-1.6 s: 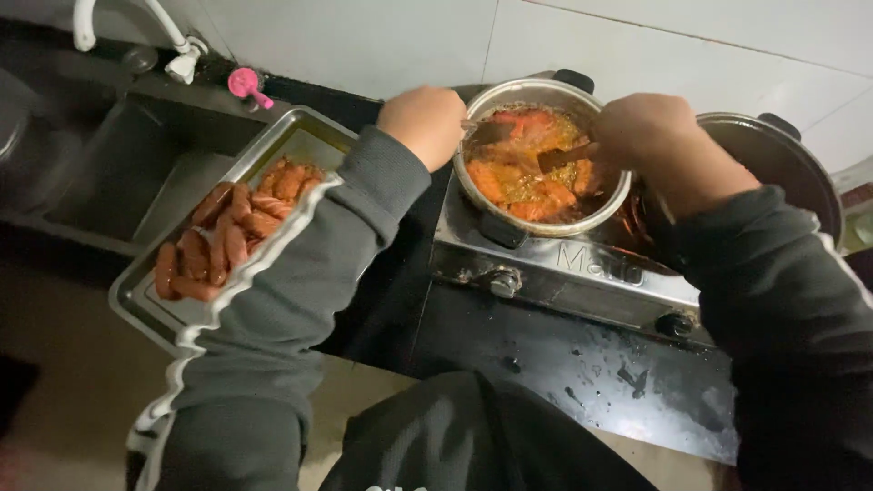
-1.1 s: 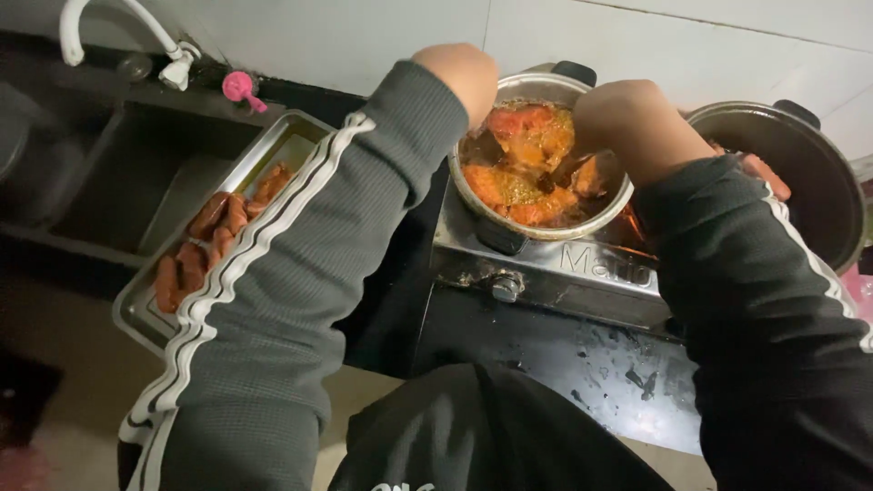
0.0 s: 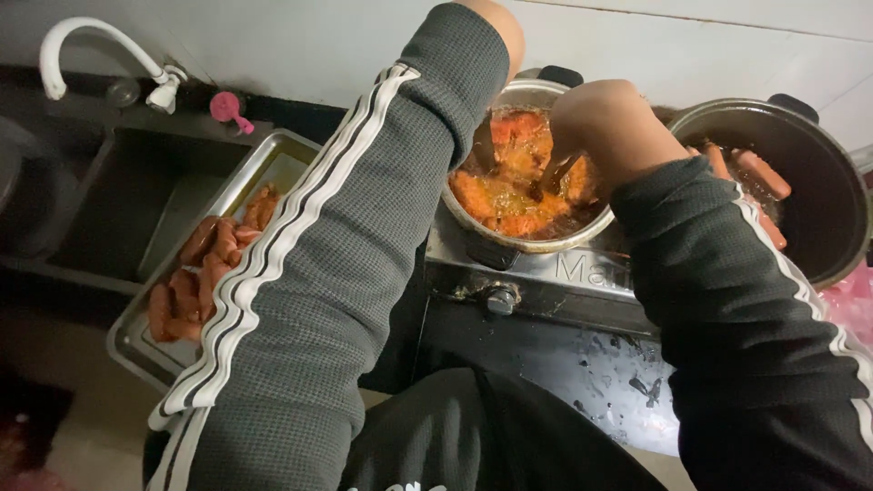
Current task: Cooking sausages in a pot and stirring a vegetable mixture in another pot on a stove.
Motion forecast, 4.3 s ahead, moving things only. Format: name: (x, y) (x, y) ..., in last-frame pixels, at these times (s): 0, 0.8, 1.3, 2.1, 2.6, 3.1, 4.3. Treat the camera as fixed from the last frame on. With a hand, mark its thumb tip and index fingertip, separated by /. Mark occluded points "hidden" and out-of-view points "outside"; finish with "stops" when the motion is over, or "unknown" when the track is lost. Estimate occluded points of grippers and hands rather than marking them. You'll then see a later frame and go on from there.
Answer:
knife with wooden handle: (483, 136) (475, 138) (492, 140) (503, 145) (490, 143) (471, 139) (438, 124)
left hand: (504, 67)/(492, 71) (475, 78)/(463, 96) (477, 95)/(474, 110) (481, 102)/(483, 125) (467, 100)/(467, 119) (447, 95)/(443, 118) (411, 121)/(413, 109)
right hand: (542, 185)/(572, 144) (536, 183)/(579, 138) (537, 176)/(576, 138) (548, 170)/(579, 140) (536, 176)/(570, 134) (542, 179)/(576, 139) (565, 183)/(572, 173)

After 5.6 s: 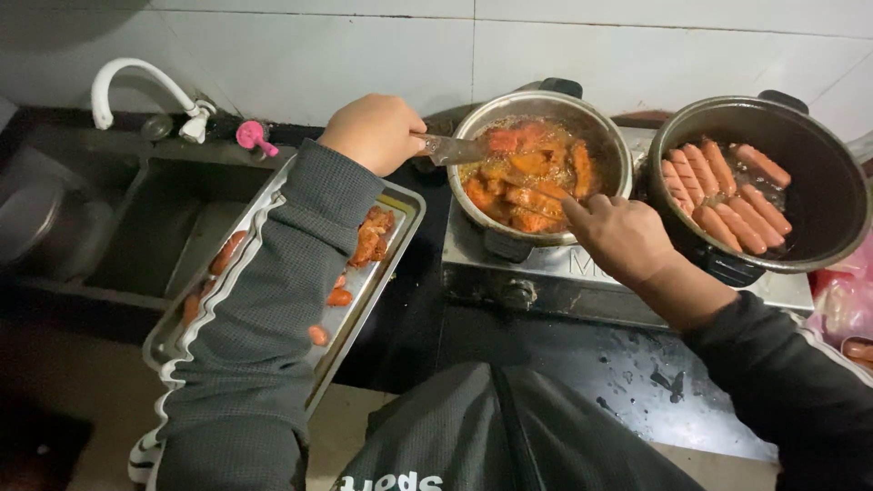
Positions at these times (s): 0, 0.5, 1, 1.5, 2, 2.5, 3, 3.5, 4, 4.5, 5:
knife with wooden handle: (442, 149) (444, 151) (455, 156) (460, 158) (460, 160) (458, 148) (470, 143) (468, 144) (486, 166) (496, 183) (495, 170)
metal tongs: (551, 203) (542, 195) (527, 176) (532, 167) (558, 147) (567, 137) (594, 152) (608, 158) (586, 187) (579, 181) (579, 178)
left hand: (422, 143)/(422, 138) (428, 145)/(422, 146) (437, 148)/(426, 153) (445, 149)/(426, 161) (442, 153)/(428, 156) (438, 140)/(424, 147) (450, 131)/(442, 150) (451, 134)/(435, 150) (463, 158)/(460, 159) (478, 177)/(469, 177) (478, 163)/(469, 163)
right hand: (576, 220)/(568, 205) (555, 211)/(568, 200) (540, 178)/(551, 182) (542, 167)/(555, 165) (567, 151)/(588, 144) (572, 145)/(588, 144) (588, 147)/(606, 144) (597, 165)/(626, 142) (596, 192)/(614, 174) (564, 189)/(602, 172) (564, 189)/(593, 162)

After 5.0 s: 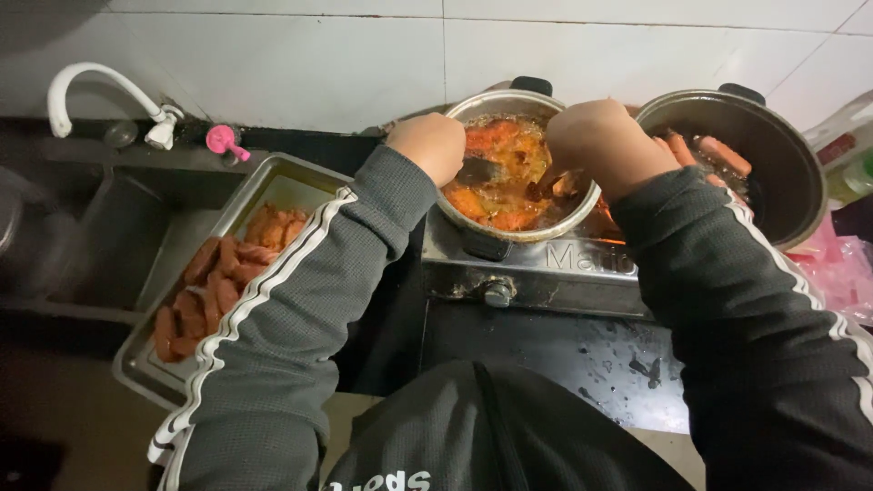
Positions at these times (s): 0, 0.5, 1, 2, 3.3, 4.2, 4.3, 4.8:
knife with wooden handle: (472, 168) (466, 162) (469, 159) (475, 150) (646, 226) (643, 240) (645, 241) (620, 245)
metal tongs: (554, 173) (554, 172) (551, 170) (747, 146) (799, 202) (739, 209) (751, 200) (736, 212)
left hand: (455, 161)/(446, 162) (451, 124)/(443, 138) (460, 126)/(459, 140) (446, 169)/(448, 148) (631, 264)/(596, 240) (623, 281)/(597, 255) (620, 285)/(598, 257) (587, 299)/(567, 268)
right hand: (540, 185)/(567, 157) (543, 181)/(569, 161) (545, 182)/(564, 157) (762, 155)/(769, 150) (836, 210)/(824, 200) (772, 215)/(769, 203) (780, 213)/(769, 196) (759, 215)/(747, 206)

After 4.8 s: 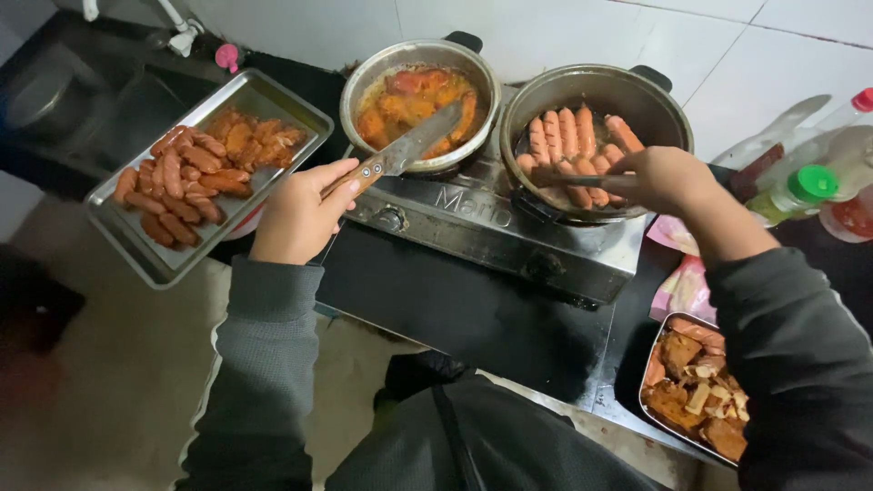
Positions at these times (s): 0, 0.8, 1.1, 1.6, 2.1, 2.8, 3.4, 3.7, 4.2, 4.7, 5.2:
knife with wooden handle: (401, 153) (397, 143) (390, 142) (391, 140) (398, 142) (399, 140) (397, 140) (399, 142) (414, 141) stops
metal tongs: (591, 181) (613, 134) (625, 132) (584, 135) (583, 137) (588, 140) (630, 134) (644, 140) (673, 161) (643, 165) (639, 152)
left hand: (353, 185)/(354, 162) (355, 168)/(360, 149) (351, 169)/(356, 148) (352, 172)/(357, 148) (356, 172)/(359, 150) (355, 170)/(358, 146) (353, 173)/(356, 150) (355, 173)/(358, 151) (369, 170)/(373, 149) (378, 170)/(381, 150) (370, 173)/(374, 151)
right hand: (603, 185)/(607, 180) (635, 146)/(642, 145) (624, 144)/(640, 141) (593, 146)/(615, 147) (590, 142)/(603, 144) (598, 144)/(608, 143) (635, 143)/(646, 142) (646, 148)/(665, 149) (670, 173)/(689, 171) (647, 177)/(667, 177) (650, 164)/(663, 159)

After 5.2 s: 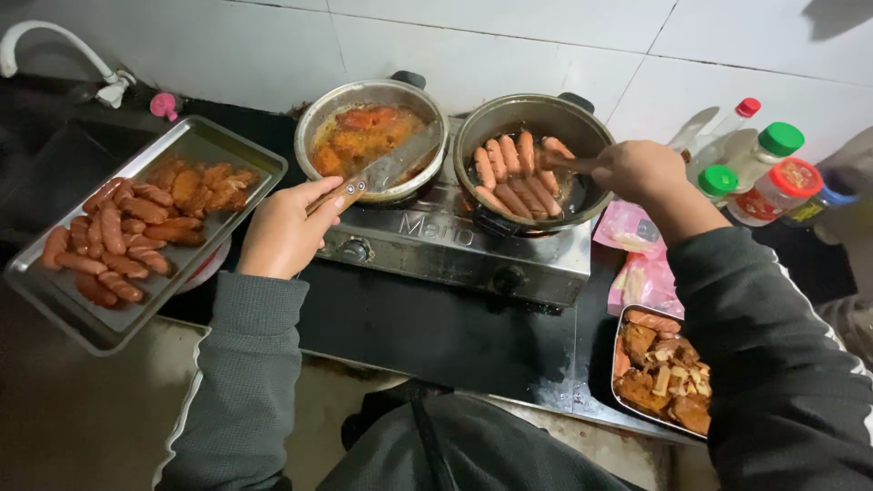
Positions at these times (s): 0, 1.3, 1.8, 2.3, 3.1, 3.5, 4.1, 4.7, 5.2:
metal tongs: (578, 165) (554, 189) (560, 193) (554, 157) (546, 154) (532, 153) (526, 186) (538, 197) (534, 163)
right hand: (589, 174)/(599, 169) (570, 199)/(578, 191) (572, 200)/(582, 194) (560, 165)/(571, 162) (552, 162)/(563, 160) (538, 165)/(552, 161) (541, 188)/(551, 181) (554, 202)/(558, 192) (540, 172)/(549, 170)

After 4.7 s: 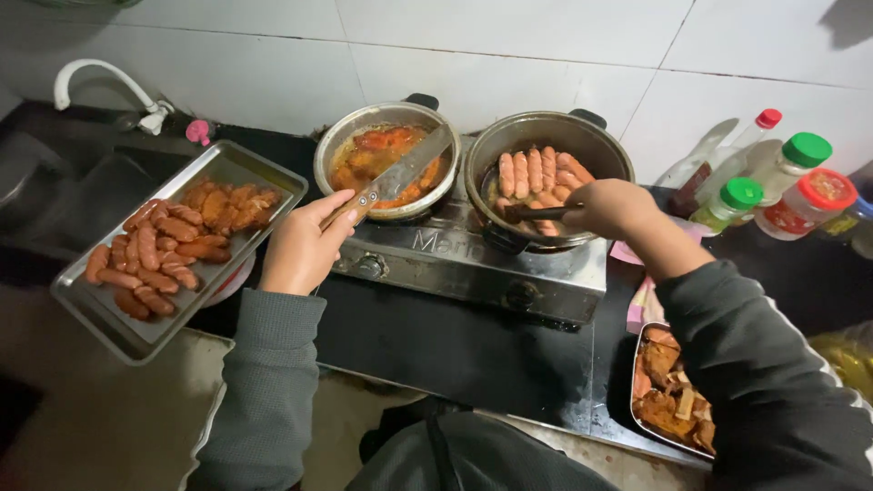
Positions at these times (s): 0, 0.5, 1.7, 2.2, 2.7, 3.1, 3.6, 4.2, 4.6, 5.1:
knife with wooden handle: (389, 181) (390, 186) (326, 98) (311, 73) (316, 77) (315, 74) (314, 75) (366, 85) (351, 99) (380, 115)
metal tongs: (548, 213) (544, 179) (318, 121) (301, 88) (306, 93) (310, 91) (309, 94) (358, 109) (550, 168) (550, 195)
left hand: (355, 215)/(354, 194) (357, 221)/(353, 202) (335, 132)/(340, 144) (320, 108)/(324, 121) (329, 110)/(333, 123) (329, 106)/(336, 122) (328, 112)/(335, 132) (370, 140)/(370, 149) (344, 140)/(346, 121) (368, 160)/(355, 138)
right hand: (564, 218)/(569, 208) (550, 188)/(560, 186) (312, 143)/(323, 107) unknown

